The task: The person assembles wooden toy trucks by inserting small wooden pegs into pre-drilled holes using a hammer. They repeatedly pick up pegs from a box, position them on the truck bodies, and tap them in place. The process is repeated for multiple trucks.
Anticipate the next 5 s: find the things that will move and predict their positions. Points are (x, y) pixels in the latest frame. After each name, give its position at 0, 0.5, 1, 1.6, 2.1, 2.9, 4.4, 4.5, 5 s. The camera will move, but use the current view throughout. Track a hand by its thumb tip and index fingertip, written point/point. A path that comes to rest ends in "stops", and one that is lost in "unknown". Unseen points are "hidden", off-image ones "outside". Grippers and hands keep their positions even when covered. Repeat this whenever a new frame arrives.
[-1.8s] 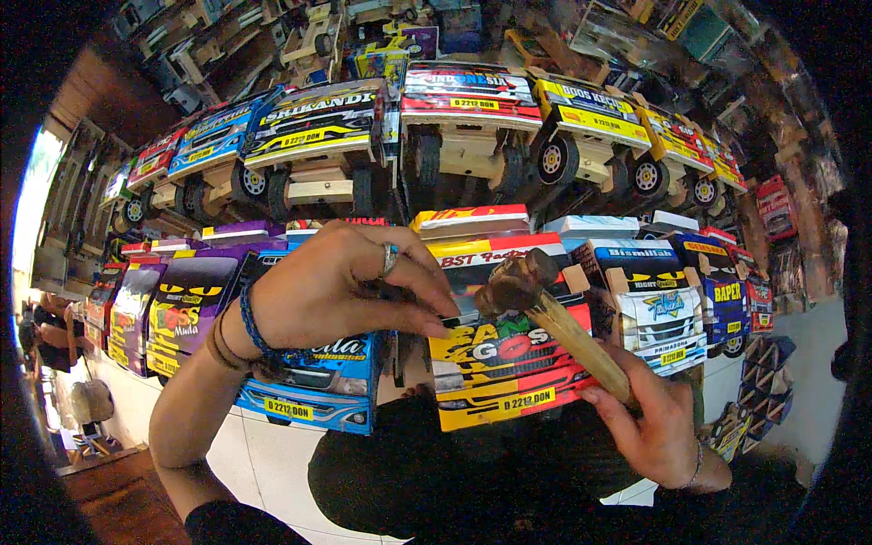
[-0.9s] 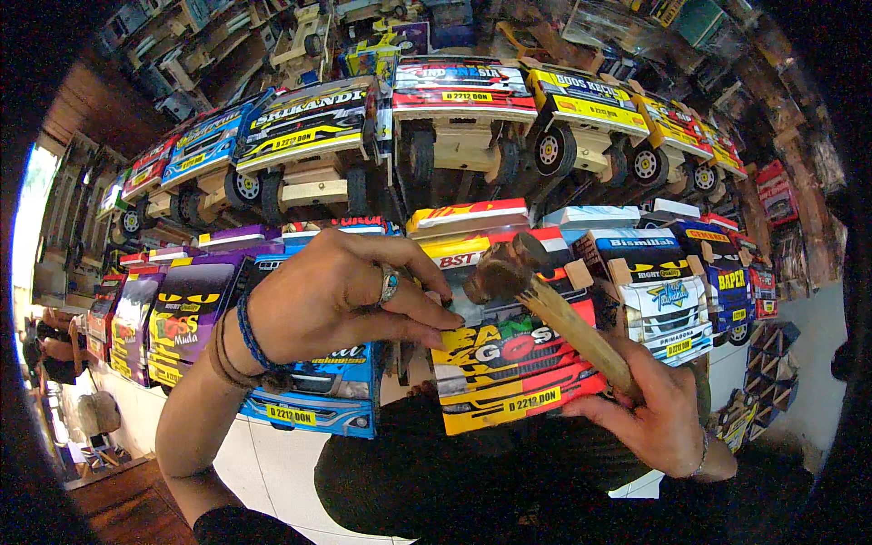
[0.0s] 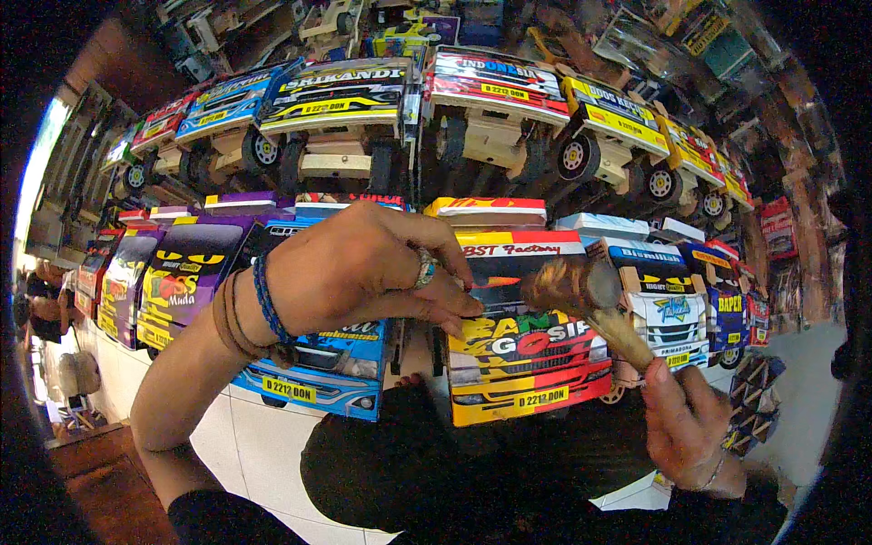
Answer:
hammer with wooden handle: (616, 331) (627, 311) (627, 308) (593, 321) (627, 302) (625, 290) (820, 370) (826, 394) (630, 422)
left hand: (444, 330)/(468, 311) (444, 336)/(471, 312) (447, 328)/(469, 309) (451, 334)/(475, 318) (450, 333)/(473, 315) (456, 333)/(473, 316) (416, 335)/(457, 283) (400, 326)/(437, 276) (376, 291)/(400, 269)
right hand: (645, 405)/(619, 367) (653, 398)/(638, 350) (656, 392)/(649, 345) (662, 392)/(645, 337) (671, 382)/(652, 334) (666, 389)/(637, 337) (792, 373)/(802, 350) (804, 393)/(806, 374) (628, 415)/(633, 419)

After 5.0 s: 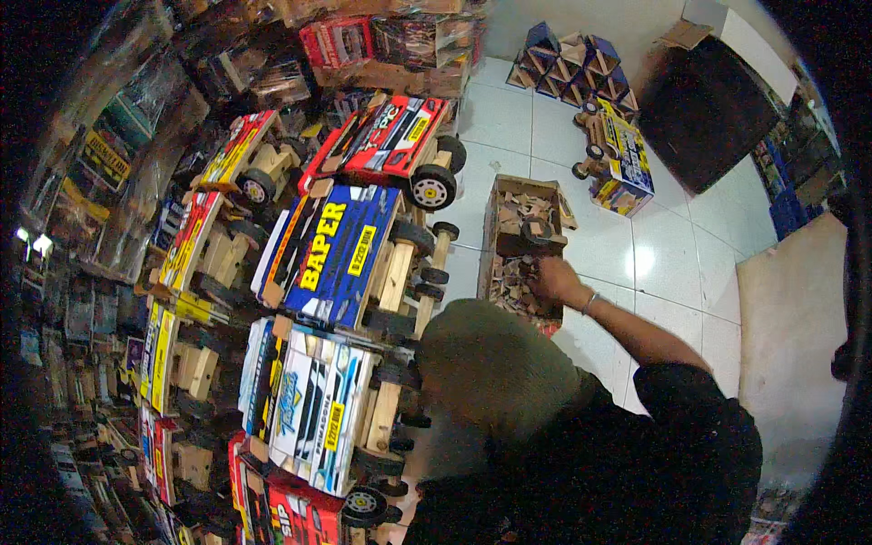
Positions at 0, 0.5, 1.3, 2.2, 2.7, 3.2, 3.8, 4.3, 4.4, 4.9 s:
hammer with wooden handle: (542, 275) (521, 270) (552, 304) (439, 170) (478, 89) (290, 137) (111, 361) (118, 400) (120, 412) (119, 417)
small square wooden piece: hidden hidden hidden (188, 436) (145, 443) (151, 445) stops
left hand: outside outside outside (186, 466)/(171, 427) (137, 448)/(139, 441) (145, 447)/(149, 441) stops
right hand: (531, 278)/(541, 269) (507, 269)/(516, 267) (511, 282)/(518, 280) (399, 250)/(336, 199) (485, 140)/(478, 121) (311, 198)/(299, 158) (129, 368)/(130, 353) (133, 396)/(117, 382) (139, 404)/(116, 396) (149, 416)/(119, 406)

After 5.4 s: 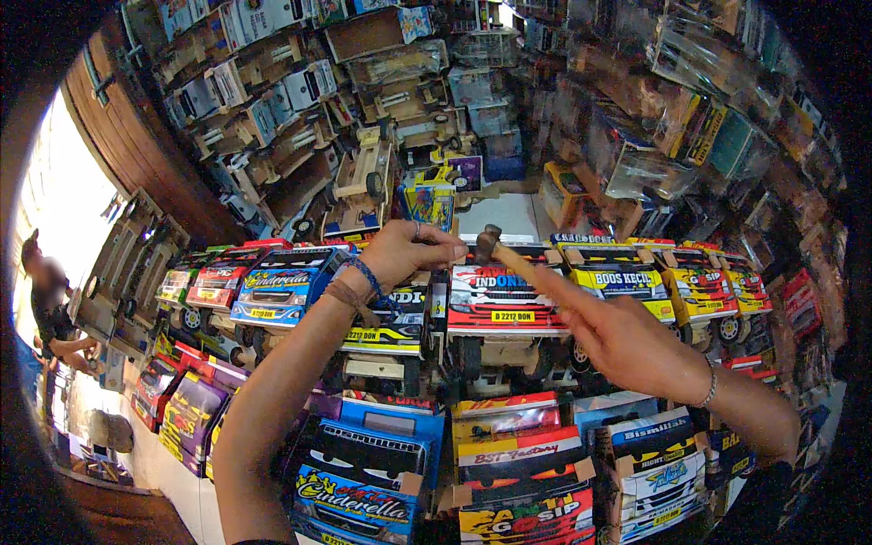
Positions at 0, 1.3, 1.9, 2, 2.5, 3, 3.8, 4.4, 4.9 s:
hammer with wooden handle: (520, 267) outside outside outside outside outside (728, 534) outside (559, 519)
cardboard box of wooden pieces: hidden (675, 511) (626, 537) stops
small square wooden piece: hidden hidden hidden hidden (705, 534) (644, 532) (319, 428) (339, 444) (352, 446)
left hand: (461, 250)/(459, 250) (410, 134)/(438, 116) (376, 204)/(411, 184) (388, 232)/(405, 219) (523, 408)/(527, 386) outside (295, 458)/(305, 431) (312, 454)/(314, 443) (318, 455)/(325, 442)
right hand: (576, 311)/(553, 253) outside/(640, 542) (667, 535)/(675, 528) (661, 532)/(667, 529) outside outside (692, 541)/(719, 512) outside/(661, 535) outside/(549, 525)

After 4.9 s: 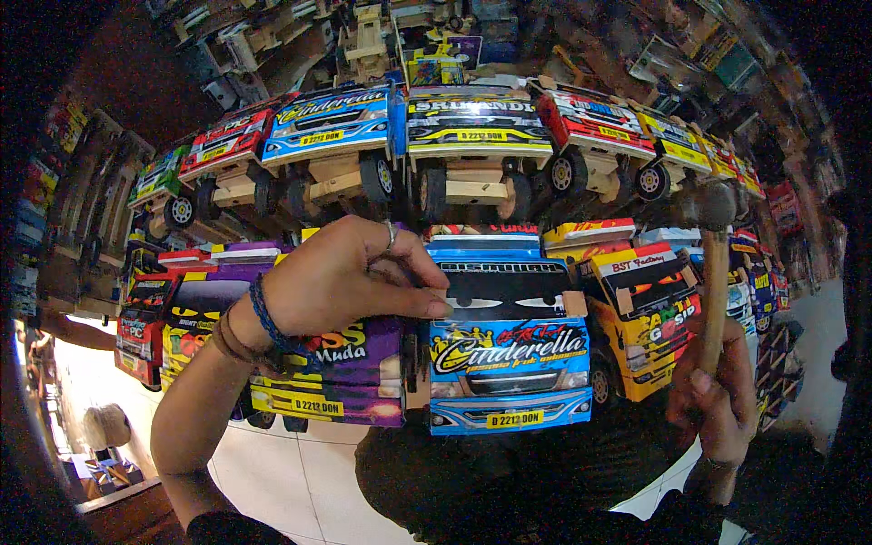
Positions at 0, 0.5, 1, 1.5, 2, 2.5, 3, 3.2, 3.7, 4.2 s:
hammer with wooden handle: (714, 300) (568, 350) (570, 345) (586, 343) (833, 365) (709, 404) (687, 425) (687, 429) (684, 403) (751, 387)
small square wooden piece: (441, 305) (450, 307) (456, 305) (458, 305) (467, 301) (475, 296) (484, 292) stops
left hand: (438, 310)/(435, 293) (443, 310)/(436, 289) (446, 313)/(436, 293) (450, 316)/(438, 293) (413, 305)/(407, 278) (362, 296)/(356, 285) (363, 298)/(377, 270) (379, 289)/(387, 255) (379, 295)/(391, 263) (712, 371)/(731, 315)
right hand: (697, 373)/(695, 319) (629, 418)/(604, 358) (627, 409)/(601, 353) (623, 407)/(593, 362) (816, 363)/(824, 329) (705, 392)/(710, 400) (686, 397)/(686, 399) (686, 400)/(687, 402) (681, 386)/(686, 390) (762, 347)/(746, 354)

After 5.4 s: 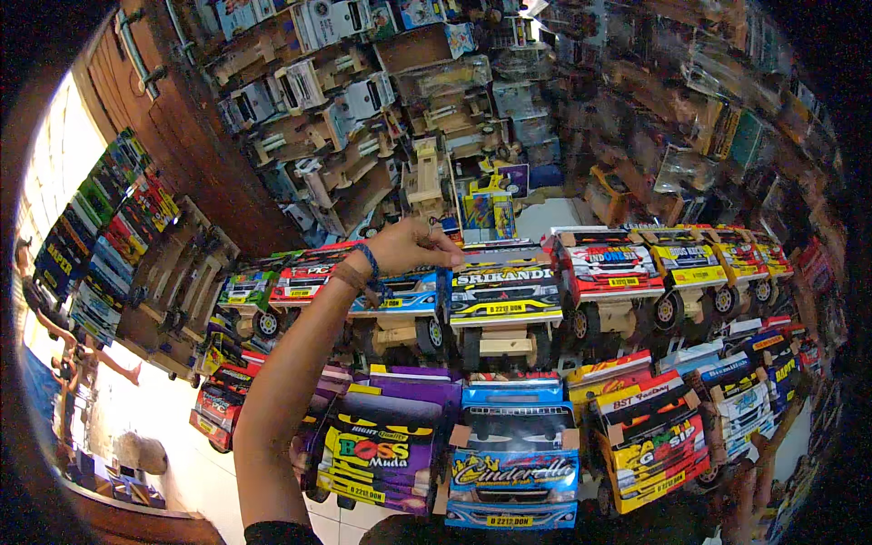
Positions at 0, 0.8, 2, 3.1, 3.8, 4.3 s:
hammer with wooden handle: (777, 436) (564, 235) (516, 269) (521, 274) (520, 263) (528, 251)
right hand: (753, 466)/(766, 434) (593, 278)/(583, 258) (570, 316)/(544, 269) (584, 324)/(550, 267) (584, 315)/(550, 265) (582, 315)/(546, 261)

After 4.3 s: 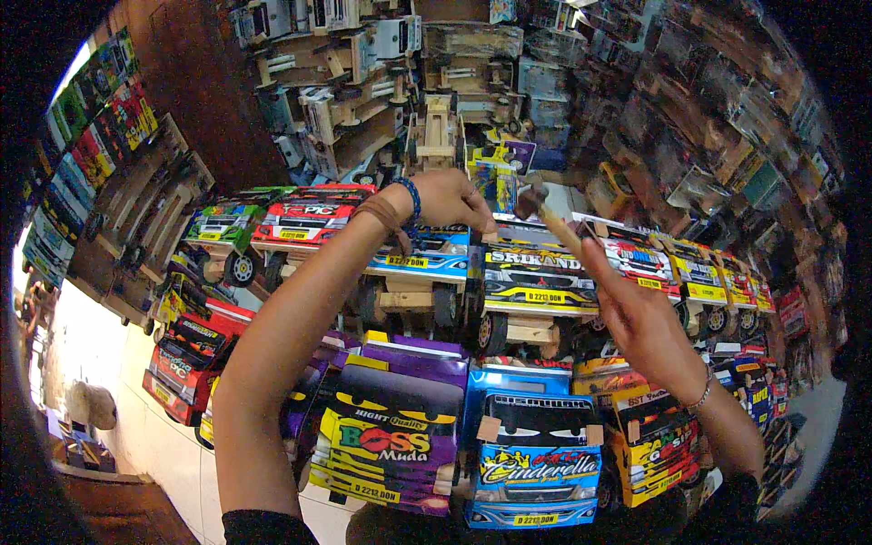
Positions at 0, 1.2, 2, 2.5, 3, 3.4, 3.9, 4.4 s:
hammer with wooden handle: (567, 237) (561, 243) (826, 410) (643, 539) (649, 525) (700, 532) (736, 506) (740, 513)
small square wooden piece: hidden hidden hidden hidden hidden (692, 520) (705, 522) (457, 426)
left hand: (487, 228)/(485, 228) (488, 231)/(487, 233) (457, 222)/(461, 217) (416, 197)/(426, 185) (414, 214)/(417, 200) (525, 234)/(527, 212) (698, 540)/(716, 497) (456, 427)/(472, 412)

